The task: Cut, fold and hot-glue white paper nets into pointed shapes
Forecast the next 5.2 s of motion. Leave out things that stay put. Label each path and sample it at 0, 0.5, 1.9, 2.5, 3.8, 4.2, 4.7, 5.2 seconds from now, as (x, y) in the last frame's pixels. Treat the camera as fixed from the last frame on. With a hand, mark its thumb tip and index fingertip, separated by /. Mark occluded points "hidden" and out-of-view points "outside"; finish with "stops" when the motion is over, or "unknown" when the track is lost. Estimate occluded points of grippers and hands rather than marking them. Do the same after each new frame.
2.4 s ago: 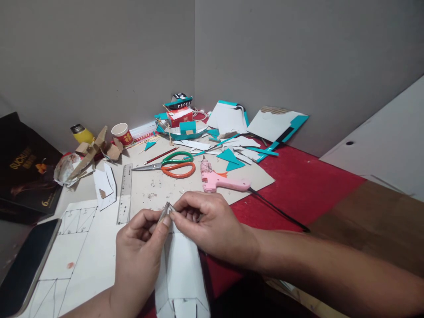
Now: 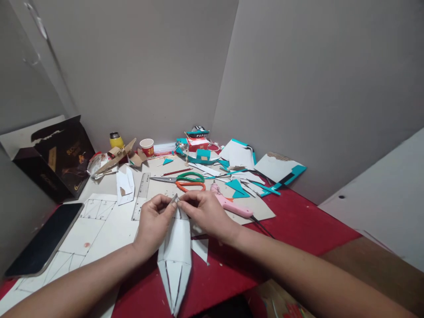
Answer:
folded white paper boat: (175, 252) (174, 243) (170, 243) (176, 215) (169, 219) (166, 213) (165, 195) (175, 187)
left hand: (179, 203)/(176, 206) (175, 199)/(173, 203) (181, 203)/(176, 203) (169, 187)/(187, 199) (165, 188)/(183, 197) (160, 183)/(179, 190) (152, 174)/(166, 173) (162, 190)/(166, 176)
right hand: (180, 202)/(177, 208) (176, 199)/(174, 205) (177, 193)/(175, 194) (187, 177)/(187, 180) (177, 198)/(169, 189) (175, 187)/(170, 179) (177, 205)/(174, 207) (195, 181)/(180, 185)

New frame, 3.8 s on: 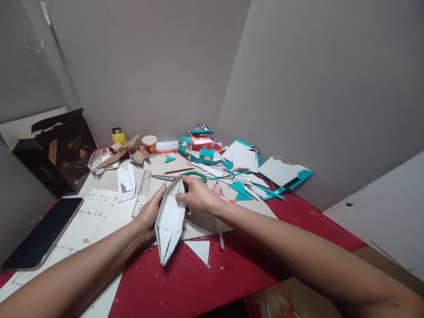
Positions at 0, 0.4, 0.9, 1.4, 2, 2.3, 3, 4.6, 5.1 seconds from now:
folded white paper boat: (170, 218) (167, 213) (167, 195) (176, 188) (171, 209) (174, 214) (174, 213) (179, 199) (179, 198)
left hand: (168, 186)/(186, 197) (163, 182)/(181, 189) (155, 172)/(168, 172) (164, 189)/(169, 175) (170, 198)/(170, 199) (168, 203)/(170, 207) (168, 200)/(170, 200) (177, 213)/(176, 209) (180, 213)/(177, 209)
right hand: (179, 198)/(171, 187) (178, 187)/(173, 178) (179, 205)/(176, 206) (198, 181)/(183, 184) (184, 192)/(178, 195) (181, 199)/(180, 199) (181, 199)/(182, 202) (225, 181)/(221, 186) unknown

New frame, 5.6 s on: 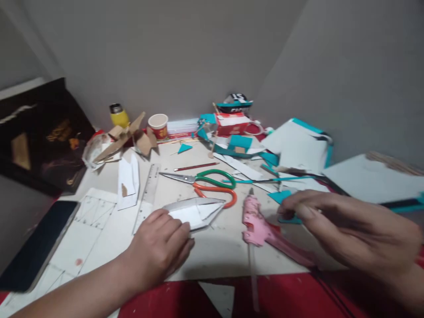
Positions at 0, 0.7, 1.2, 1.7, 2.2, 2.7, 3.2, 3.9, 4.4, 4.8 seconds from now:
folded white paper boat: (190, 214) (187, 214) (187, 214) (187, 214) (191, 213) (186, 227) (210, 258) (214, 265) (213, 266) (213, 255)
left hand: (190, 241)/(193, 230) (156, 188)/(155, 186) (167, 195)/(167, 193) (170, 199)/(169, 193) (226, 198)/(228, 201) (221, 206)/(222, 213) (217, 210)/(217, 219) (210, 210)/(216, 214) (210, 211)/(215, 219) (209, 203)/(214, 196)
right hand: (304, 211)/(302, 224) (300, 200)/(294, 205) (288, 202)/(289, 210) (270, 205)/(255, 190) (243, 205)/(238, 204) (231, 210)/(226, 212) (230, 202)/(226, 212) (217, 210)/(224, 222) (214, 212)/(215, 218) (215, 209)/(215, 216)

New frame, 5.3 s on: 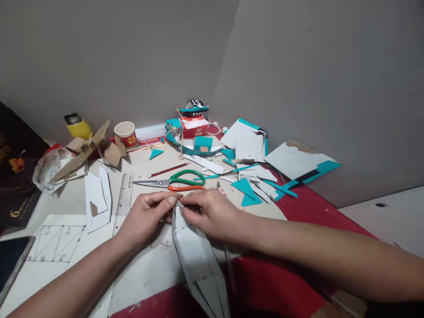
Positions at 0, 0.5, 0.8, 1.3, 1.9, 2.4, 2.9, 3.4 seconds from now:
folded white paper boat: (199, 260) (198, 263) (198, 266) (200, 271) (187, 241) (172, 239) (151, 203) (154, 200)
pink hot glue gun: (225, 195) (225, 195) (225, 195) (225, 195) hidden hidden (231, 216) (251, 191)
left hand: (178, 198)/(185, 199) (176, 198)/(175, 201) (176, 199)/(174, 203) (177, 200)/(174, 208) (179, 197)/(181, 190) (173, 200)/(175, 190) (148, 181)/(147, 176) (144, 181)/(144, 176)
right hand: (186, 209)/(190, 219) (183, 209)/(192, 220) (180, 209)/(192, 221) (178, 212)/(188, 224) (183, 190)/(182, 198) (180, 188)/(176, 184) (242, 223)/(235, 203) (260, 198)/(249, 180)

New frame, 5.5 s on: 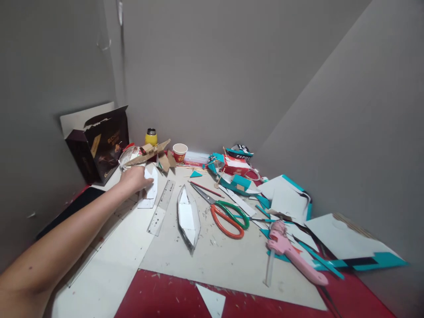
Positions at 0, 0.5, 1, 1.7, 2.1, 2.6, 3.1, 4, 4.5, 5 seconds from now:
flat white paper net with two points: (152, 184) (149, 188) (197, 208) (208, 214) (209, 222) (208, 224) (207, 216) (182, 184) (189, 190) (224, 241)
white paper scrap with brown patch: (146, 193) (144, 189) (176, 204) (149, 183) stops
green and orange scissors: (222, 212) (222, 212) (222, 212) (222, 212) (222, 212) (222, 212) (222, 212) (218, 209) (228, 217) (247, 218)
left hand: (154, 181)/(146, 178) (149, 177)/(147, 175) (192, 201)/(191, 193) (196, 201)/(193, 198) (209, 219)/(213, 217) (205, 219)/(212, 215) (209, 225)/(209, 216) (188, 189)/(185, 183) (187, 187)/(186, 187) (218, 228)/(209, 237)

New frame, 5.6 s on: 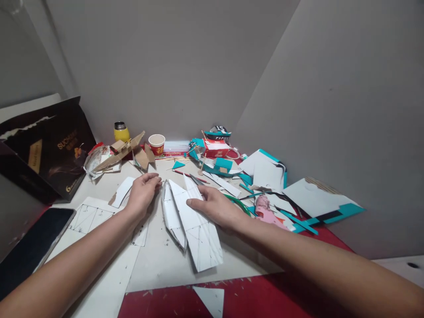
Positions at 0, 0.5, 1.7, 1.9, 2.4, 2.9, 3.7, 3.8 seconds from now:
flat white paper net with two points: (197, 225) (192, 224) (215, 201) (200, 183) (195, 191) (203, 213) (177, 176) (172, 171)
green and orange scissors: (232, 200) (232, 200) hidden hidden hidden hidden (214, 201) (219, 202)
left hand: (163, 177)/(161, 176) (168, 182)/(166, 179) (215, 217)/(212, 223) (205, 204)/(204, 200) (206, 209)/(210, 198) (211, 214)/(210, 204) (184, 184)/(182, 181) (180, 178)/(179, 175)
right hand: (187, 202)/(184, 197) (184, 201)/(181, 198) (215, 182)/(209, 172) (212, 200)/(209, 201) (211, 209)/(207, 211) (225, 206)/(217, 212) (236, 213)/(233, 208) (235, 211)/(235, 208)

